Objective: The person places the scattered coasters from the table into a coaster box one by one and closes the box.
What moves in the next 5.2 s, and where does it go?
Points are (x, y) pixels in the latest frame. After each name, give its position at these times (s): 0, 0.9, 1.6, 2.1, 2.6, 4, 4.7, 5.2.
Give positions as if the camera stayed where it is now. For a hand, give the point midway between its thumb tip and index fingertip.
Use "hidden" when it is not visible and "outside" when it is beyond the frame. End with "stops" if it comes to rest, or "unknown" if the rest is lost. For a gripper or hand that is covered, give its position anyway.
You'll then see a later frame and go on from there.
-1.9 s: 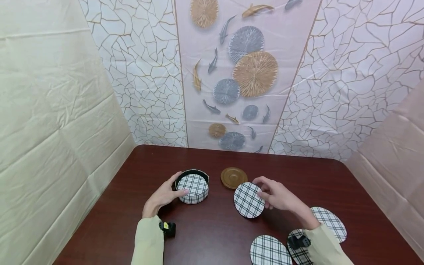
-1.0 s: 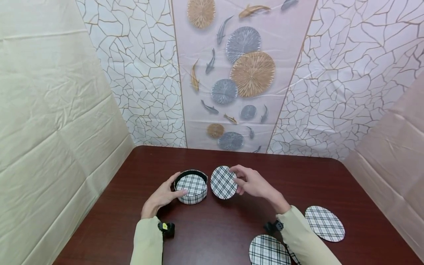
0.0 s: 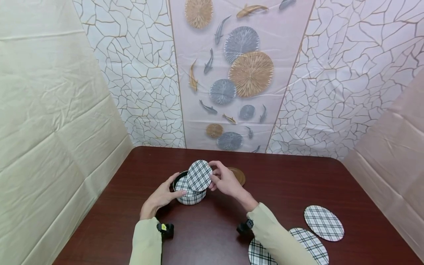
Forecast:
round black-and-white plaid coaster: (200, 175) (189, 181) stops
round black-and-white plaid coaster: (261, 255) (261, 255) (261, 255) (261, 255) (261, 255) (261, 255) (270, 253) (266, 248)
right hand: (213, 170) (203, 176) (212, 178) (220, 187) (236, 201) (267, 239) (268, 237) (267, 229)

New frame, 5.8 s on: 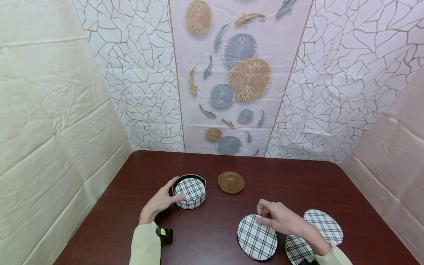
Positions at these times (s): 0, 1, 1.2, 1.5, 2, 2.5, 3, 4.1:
round black-and-white plaid coaster: (257, 237) (228, 203) (224, 199) (218, 192) (211, 184) (202, 182) (194, 184) (190, 187)
right hand: (261, 218) (241, 195) (239, 190) (234, 185) (228, 178) (219, 178) (211, 179) (214, 183)

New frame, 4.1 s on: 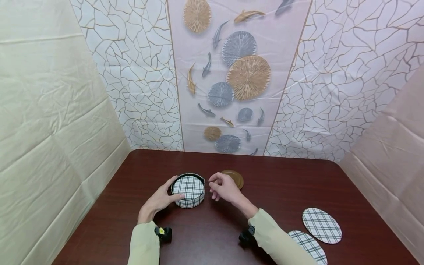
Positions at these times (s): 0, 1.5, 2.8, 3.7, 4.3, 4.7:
round black-and-white plaid coaster: (309, 247) (309, 247) (309, 247) (293, 242) (284, 236) (273, 228)
right hand: (213, 182) (259, 205) (302, 233) (303, 230) (294, 222) (284, 214)

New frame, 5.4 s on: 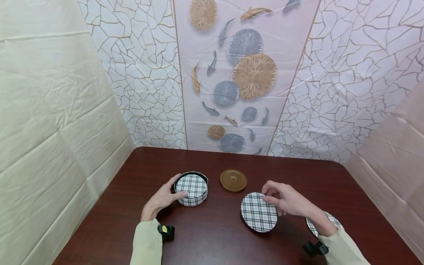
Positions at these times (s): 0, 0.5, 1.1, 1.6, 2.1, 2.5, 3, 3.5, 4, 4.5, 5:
round black-and-white plaid coaster: (259, 212) (239, 196) (219, 179) (206, 177) (198, 180) (193, 181) stops
right hand: (266, 197) (252, 184) (234, 171) (221, 170) (213, 174) (208, 177) (208, 178) (214, 178) (232, 182) (250, 191) (271, 196)

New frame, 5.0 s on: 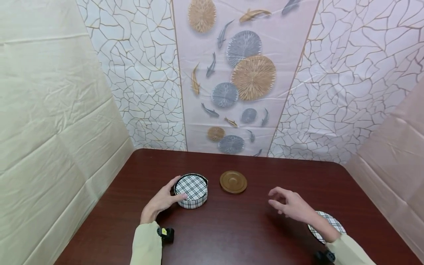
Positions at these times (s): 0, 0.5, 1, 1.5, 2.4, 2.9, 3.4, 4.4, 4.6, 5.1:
round black-and-white plaid coaster: (329, 225) (329, 225) (329, 225) (329, 225) (328, 230) (328, 228) (324, 227) (291, 211) (285, 206) (270, 198)
right hand: (271, 198) (294, 203) (313, 209) (323, 213) (330, 215) (332, 212) (326, 208) (297, 195) (292, 192) (280, 186)

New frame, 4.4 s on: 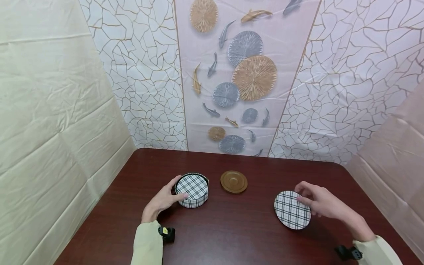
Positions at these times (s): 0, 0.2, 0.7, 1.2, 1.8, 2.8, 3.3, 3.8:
round black-and-white plaid coaster: (292, 210) (285, 205) (271, 198) (259, 191) (246, 185) (220, 179) (215, 179) (209, 180)
right hand: (297, 195) (292, 192) (280, 186) (271, 183) (260, 178) (235, 174) (231, 175) (224, 175)

